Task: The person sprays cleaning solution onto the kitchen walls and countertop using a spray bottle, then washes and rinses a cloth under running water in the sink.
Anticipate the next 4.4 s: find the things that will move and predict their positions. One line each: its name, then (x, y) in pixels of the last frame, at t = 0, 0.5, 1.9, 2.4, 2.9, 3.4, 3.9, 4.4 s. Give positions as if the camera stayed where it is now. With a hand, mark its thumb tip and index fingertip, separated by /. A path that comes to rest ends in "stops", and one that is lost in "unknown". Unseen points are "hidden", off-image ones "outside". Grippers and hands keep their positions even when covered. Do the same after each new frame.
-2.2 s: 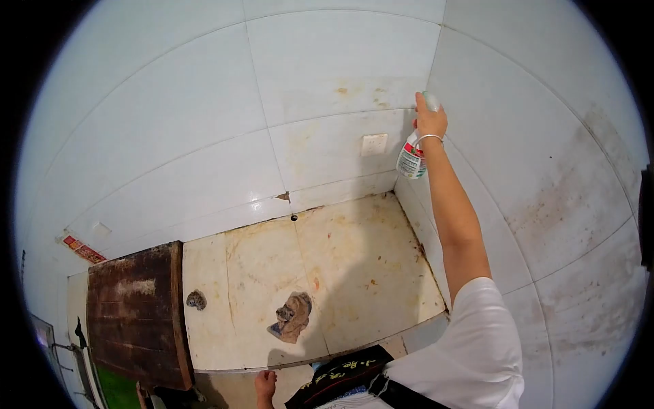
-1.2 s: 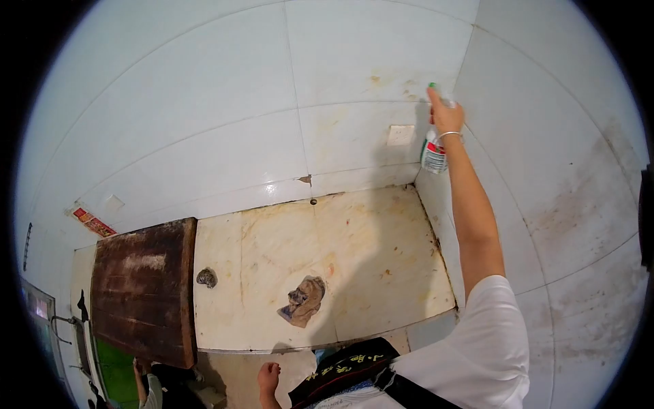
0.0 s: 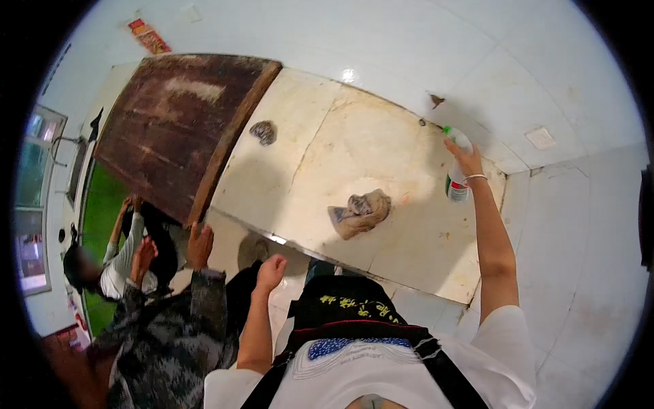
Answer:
white spray bottle with green nozzle: (458, 172) (351, 147) (350, 142) (347, 210) (343, 201) (341, 217) (338, 208) (359, 211)
brownish-purple cleaning cloth: (361, 213) (361, 213) (278, 217) (261, 198) (261, 198) (261, 198) (261, 198) (282, 207)
left hand: (285, 259)/(283, 258) (296, 241)/(295, 239) (285, 209)/(282, 208) (310, 214)/(291, 188) (355, 207)/(341, 179) (341, 176)/(345, 183) (346, 163)/(342, 177) (279, 219)/(278, 202)
right hand: (445, 137)/(448, 136) (342, 140)/(355, 134) (337, 140)/(348, 124) (345, 172)/(349, 164) (334, 211)/(355, 183) (337, 247)/(353, 215) (331, 236)/(346, 208) (351, 228)/(359, 211)

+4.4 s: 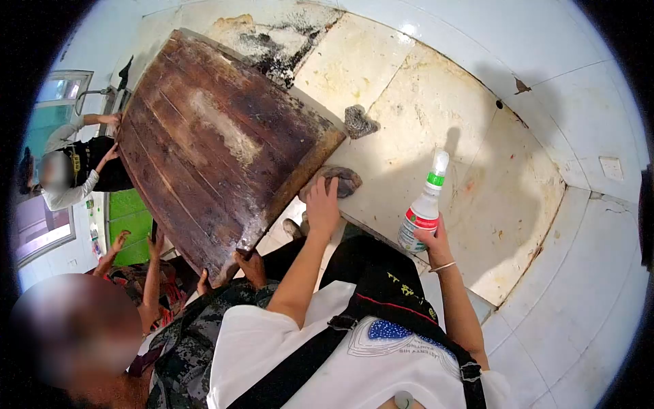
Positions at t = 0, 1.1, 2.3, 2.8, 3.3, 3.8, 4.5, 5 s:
white spray bottle with green nozzle: (425, 209) (469, 231) (453, 223) (423, 222) (397, 216) (376, 203) (378, 158) (397, 179)
brownish-purple cleaning cloth: (337, 182) (373, 194) (369, 156) stops
steel wool scrubber: (358, 122) (385, 167) (351, 130) stops
left hand: (332, 195)/(332, 176) (399, 192)/(399, 171) (363, 162)/(364, 143) (430, 216)/(424, 180) (412, 209)/(406, 179) (391, 161)/(387, 159) (413, 112)/(403, 117) (446, 155)/(429, 154)
right hand: (414, 229)/(425, 206) (461, 248)/(466, 225) (444, 242)/(452, 219) (409, 239)/(432, 208) (387, 243)/(413, 206) (391, 238)/(408, 209) (436, 238)/(434, 235) (439, 244)/(435, 242)

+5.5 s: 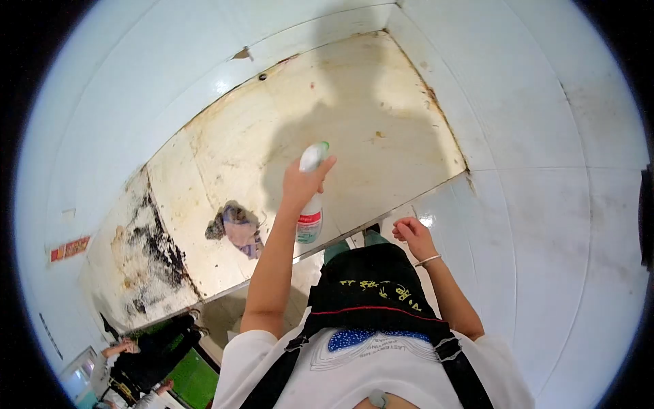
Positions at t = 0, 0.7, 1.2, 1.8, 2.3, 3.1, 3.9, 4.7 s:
white spray bottle with green nozzle: (311, 204) (398, 132) (431, 207) (405, 209) (363, 127) (337, 292) (207, 362) (167, 338)
left hand: (332, 159)/(324, 164) (424, 81)/(413, 84) (464, 172)/(451, 173) (438, 171)/(421, 178) (395, 68)/(370, 75) (350, 239)/(334, 248) (178, 341)/(184, 343) (153, 316)/(159, 315)
right hand: (400, 222)/(396, 222) (465, 230)/(459, 230) (461, 229)/(455, 229) (459, 229)/(454, 230) (462, 227)/(457, 228) (450, 217)/(445, 217) (260, 302)/(261, 301) (194, 292)/(197, 293)

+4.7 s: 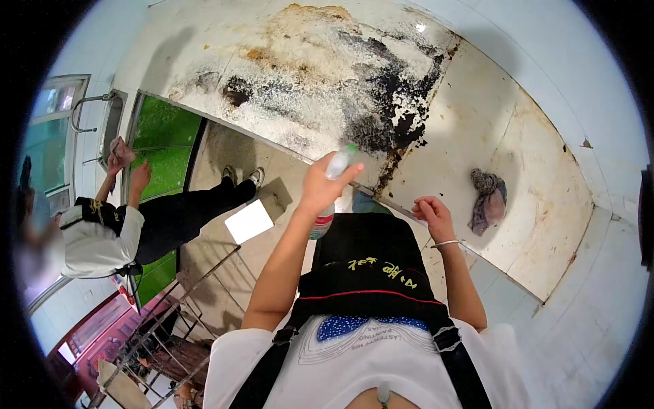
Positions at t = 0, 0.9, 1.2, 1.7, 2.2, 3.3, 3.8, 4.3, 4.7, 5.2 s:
white spray bottle with green nozzle: (327, 204) (205, 169) (200, 165) (198, 168) (209, 170) (248, 140) (269, 114) (253, 80) (257, 53) (274, 54)
left hand: (360, 162)/(353, 165) (209, 122)/(210, 128) (204, 121)/(205, 130) (209, 128)/(211, 133) (226, 153)/(225, 151) (251, 160)/(239, 116) (280, 147)/(278, 119) (258, 108)/(262, 86) (256, 75)/(266, 59) (275, 81)/(282, 61)
right hand: (423, 199)/(417, 199) (369, 186)/(365, 186) (350, 183)/(347, 184) (335, 181)/(333, 183) (325, 184)/(324, 185) (240, 144)/(257, 118) (248, 70)/(263, 78) (236, 44)/(250, 49) (247, 11)/(262, 21) (261, 14)/(275, 21)

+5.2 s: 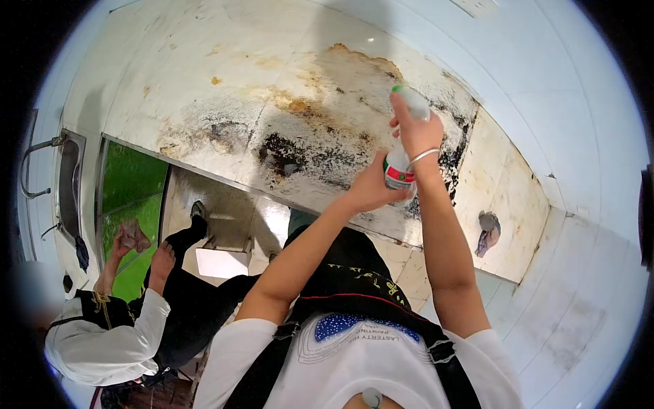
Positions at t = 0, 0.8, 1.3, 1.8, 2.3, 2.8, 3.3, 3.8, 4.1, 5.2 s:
white spray bottle with green nozzle: (403, 156) (415, 206) (432, 155) (432, 144) (400, 129) (316, 139) (247, 119) (237, 102) (192, 65) (201, 10)
left hand: (410, 193)/(389, 154) (417, 233)/(404, 204) (433, 183)/(415, 154) (441, 170)/(420, 145) (411, 155)/(389, 132) (344, 159)/(321, 141) (263, 133)/(250, 122) (254, 113)/(244, 105) (201, 71)/(198, 69) (202, 16)/(203, 18)
right hand: (395, 97)/(398, 107) (409, 149)/(410, 155) (438, 93)/(433, 106) (430, 86)/(430, 101) (384, 65)/(386, 78) (270, 93)/(285, 100) (202, 80)/(221, 86) (192, 70)/(212, 76) (163, 40)/(177, 48) outside

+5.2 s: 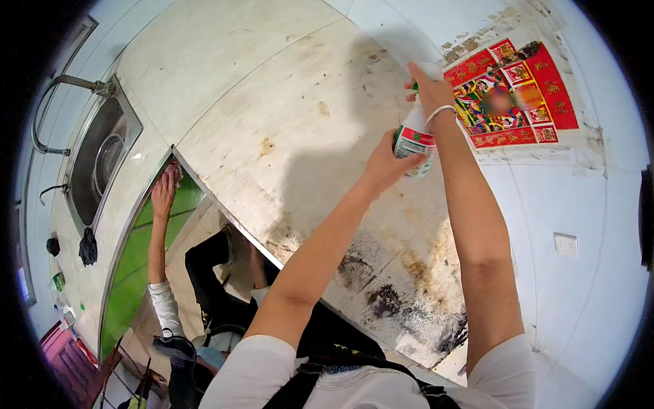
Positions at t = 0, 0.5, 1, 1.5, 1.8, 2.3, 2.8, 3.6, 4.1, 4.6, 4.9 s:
white spray bottle with green nozzle: (418, 133) (375, 188) (325, 206) (392, 234) (440, 245) (486, 311) (502, 314) (496, 291) (495, 313) (497, 310) (493, 343)
left hand: (423, 155)/(404, 133) (391, 210)/(368, 186) (347, 225)/(326, 206) (398, 252)/(380, 229) (444, 273)/(433, 240) (479, 329)/(479, 303) (465, 331)/(463, 319) (430, 331)/(428, 323) (417, 338)/(414, 330) (396, 337)/(395, 331) (396, 334)/(393, 326)
right hand: (410, 61)/(413, 80) (339, 123)/(345, 133) (278, 156)/(297, 162) (401, 170)/(389, 183) (457, 196)/(452, 205) (508, 282)/(496, 288) (523, 290)/(515, 289) (503, 266)/(500, 255) (501, 288)/(504, 275) (506, 279)/(508, 270) (513, 315)/(506, 319)

